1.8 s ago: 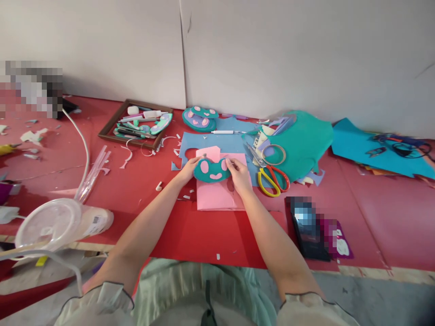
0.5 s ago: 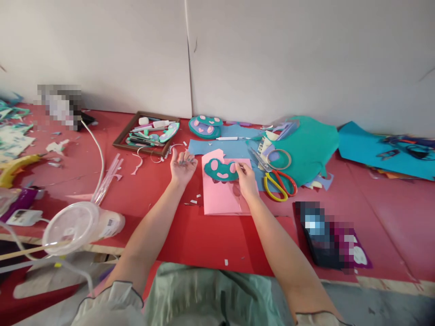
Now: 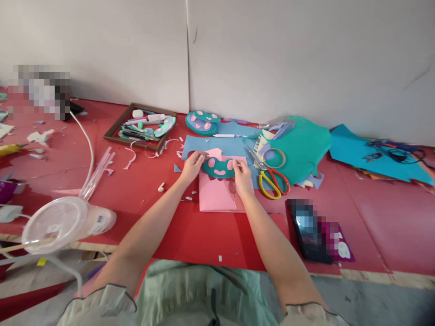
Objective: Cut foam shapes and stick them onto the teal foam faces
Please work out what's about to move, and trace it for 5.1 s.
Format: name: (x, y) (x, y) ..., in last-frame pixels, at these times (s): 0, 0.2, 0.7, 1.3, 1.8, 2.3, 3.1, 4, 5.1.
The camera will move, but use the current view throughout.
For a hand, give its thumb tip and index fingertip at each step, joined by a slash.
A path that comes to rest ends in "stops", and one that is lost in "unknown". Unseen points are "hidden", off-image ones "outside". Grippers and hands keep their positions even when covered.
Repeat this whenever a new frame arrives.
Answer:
white pen: (226, 136) (226, 136) (226, 136) (226, 136) (226, 136) (226, 136) (226, 136) (223, 135) (229, 120)
left hand: (205, 155)/(205, 156) (208, 161)/(208, 158) (202, 166)/(205, 157) (221, 179)/(219, 170) (217, 176)/(218, 170) (218, 183)/(217, 171) (218, 184)/(212, 167) (217, 184)/(216, 171) (216, 184)/(216, 171)
right hand: (234, 160)/(231, 165) (239, 159)/(235, 164) (223, 161)/(228, 157) (227, 160)/(229, 159) (225, 162)/(223, 164) (226, 162)/(223, 164) (218, 168)/(221, 166) (229, 137)/(223, 136) (231, 126)/(228, 125)

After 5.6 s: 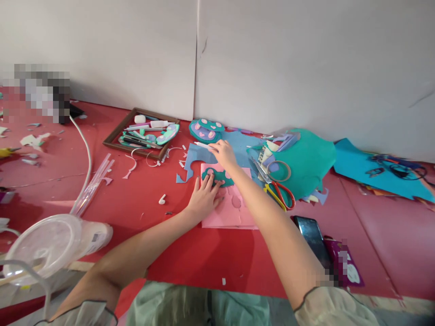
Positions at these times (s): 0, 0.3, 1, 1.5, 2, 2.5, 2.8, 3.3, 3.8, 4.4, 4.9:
white pen: (205, 146) (192, 141) (172, 145) stops
teal foam face with pink eyes and heart: (211, 125) (211, 125) (211, 125) (211, 126) (221, 135) (225, 161) (225, 159) (223, 161) (219, 164) (222, 170) (221, 170)
left hand: (221, 197)/(220, 183) (220, 196)/(220, 183) (221, 197)/(220, 183) (220, 197)/(220, 183) (220, 197)/(219, 182) (220, 196)/(220, 182) (221, 196)/(219, 177) (217, 184)/(216, 175) (208, 173)/(210, 172) (208, 162)/(206, 155) (222, 159)/(218, 161)
right hand: (210, 149)/(206, 147) (191, 146)/(192, 145) (221, 135)/(220, 135) (215, 131)/(218, 131) (227, 144)/(230, 145) (234, 169)/(236, 170) (234, 169)/(236, 170) (232, 171)/(233, 171) (225, 174)/(226, 175) (233, 169)/(232, 176) (231, 167)/(228, 172)

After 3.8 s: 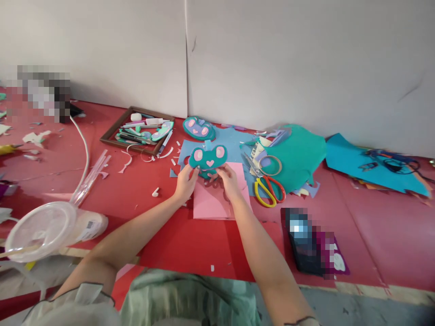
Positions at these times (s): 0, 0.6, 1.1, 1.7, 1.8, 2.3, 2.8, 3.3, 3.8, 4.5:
teal foam face with pink eyes and heart: (209, 158) (212, 164) (212, 164) (216, 163) (217, 164) (217, 164) (217, 164) (215, 168) (219, 165) (219, 162)
left hand: (198, 167)/(201, 166) (198, 157)/(198, 150) (212, 153)/(209, 155) (209, 161)/(202, 159) (211, 160)/(202, 159) (209, 158)/(202, 159) (209, 157)/(201, 161) (208, 159)/(205, 163) (197, 150)/(202, 155) (203, 147)/(206, 147)
right hand: (215, 168)/(216, 169) (222, 163)/(223, 170) (220, 160)/(218, 166) (227, 159)/(226, 168) (227, 159)/(227, 169) (228, 159)/(226, 167) (225, 159)/(229, 170) (224, 161)/(228, 171) (228, 159)/(229, 168) (228, 158)/(230, 167)

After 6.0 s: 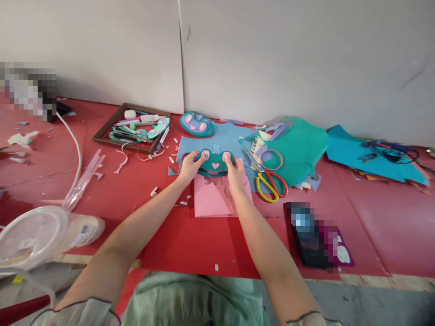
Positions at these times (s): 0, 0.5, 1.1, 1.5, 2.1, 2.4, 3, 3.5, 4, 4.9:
teal foam face with pink eyes and heart: (215, 162) (214, 164) (215, 163) (213, 162) (223, 151) (219, 136) (213, 143) stops
left hand: (206, 155)/(199, 163) (207, 156)/(200, 163) (209, 157)/(202, 163) (208, 154)/(196, 163) (198, 151)/(202, 159) (200, 152)/(204, 159) (201, 154)/(205, 159) (213, 170)/(213, 156) (209, 172)/(214, 158) (198, 156)/(203, 153)
right hand: (228, 155)/(225, 164) (225, 156)/(226, 166) (224, 156)/(227, 166) (222, 156)/(227, 167) (233, 153)/(231, 161) (228, 136)/(229, 143) (216, 152)/(214, 154) (216, 153)/(210, 149) (214, 159)/(210, 155) (230, 157)/(225, 156)

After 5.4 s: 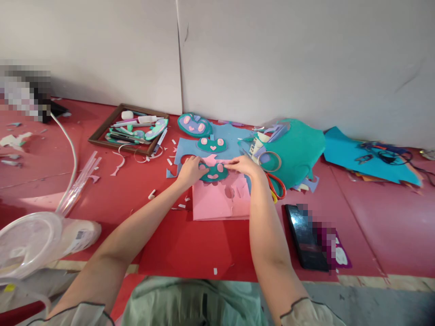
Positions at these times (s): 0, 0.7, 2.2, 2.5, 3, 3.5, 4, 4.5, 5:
teal foam face with pink eyes and smile: (212, 172) (213, 163) (215, 164) (215, 165) (214, 166) (214, 166) (214, 168) (211, 169) (210, 174)
left hand: (204, 170)/(204, 166) (207, 156)/(204, 154) (210, 160)/(205, 163) (209, 161)/(204, 163) (208, 160)/(201, 164) (208, 159)/(194, 165) (207, 160)/(192, 164) (204, 166)/(195, 168) (200, 172)/(195, 171)
right hand: (222, 168)/(226, 170) (222, 159)/(226, 162) (222, 161)/(225, 161) (221, 161)/(222, 160) (221, 161)/(224, 163) (221, 162)/(224, 166) (221, 162)/(225, 166) (219, 165)/(221, 165) (216, 171)/(222, 171)

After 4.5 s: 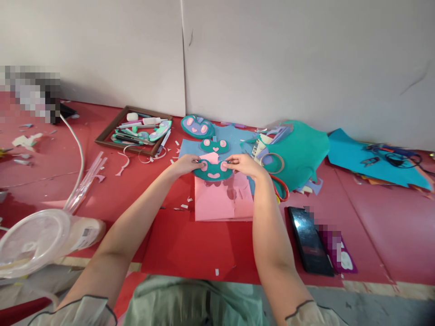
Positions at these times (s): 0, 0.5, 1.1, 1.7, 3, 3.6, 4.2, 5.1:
left hand: (207, 167)/(198, 169) (202, 173)/(198, 172) (199, 171)/(197, 165) (227, 191)/(230, 178) (223, 190)/(221, 175) stops

